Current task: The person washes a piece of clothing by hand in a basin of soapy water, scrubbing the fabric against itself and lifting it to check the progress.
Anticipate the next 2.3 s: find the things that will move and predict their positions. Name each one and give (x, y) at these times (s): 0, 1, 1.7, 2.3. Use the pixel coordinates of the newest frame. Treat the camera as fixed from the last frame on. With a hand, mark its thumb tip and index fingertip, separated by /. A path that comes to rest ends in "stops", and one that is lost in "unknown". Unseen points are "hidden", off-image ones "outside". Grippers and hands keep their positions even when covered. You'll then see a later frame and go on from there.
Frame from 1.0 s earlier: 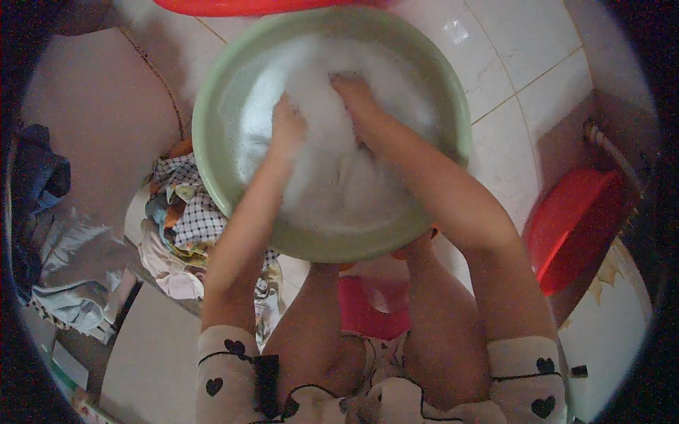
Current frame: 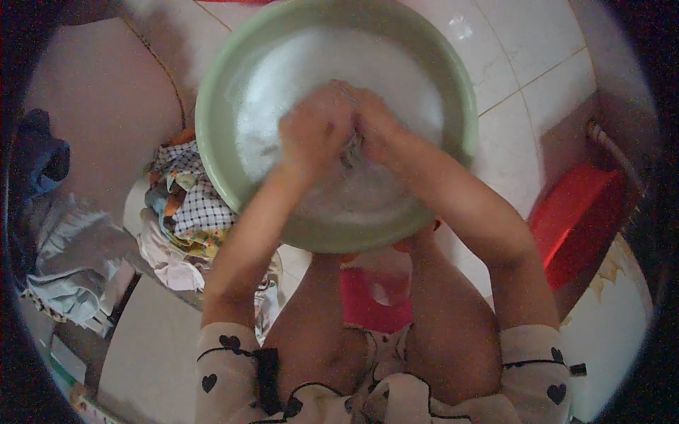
light gray garment with dark stripes: (348, 143) (329, 109) (327, 109) (324, 123)
left hand: (352, 119)/(347, 112) (330, 113)/(326, 98) (284, 65)/(290, 79) (307, 97)/(302, 92)
right hand: (341, 81)/(323, 93) (323, 88)/(311, 91) (355, 71)/(352, 68) (337, 92)/(337, 86)

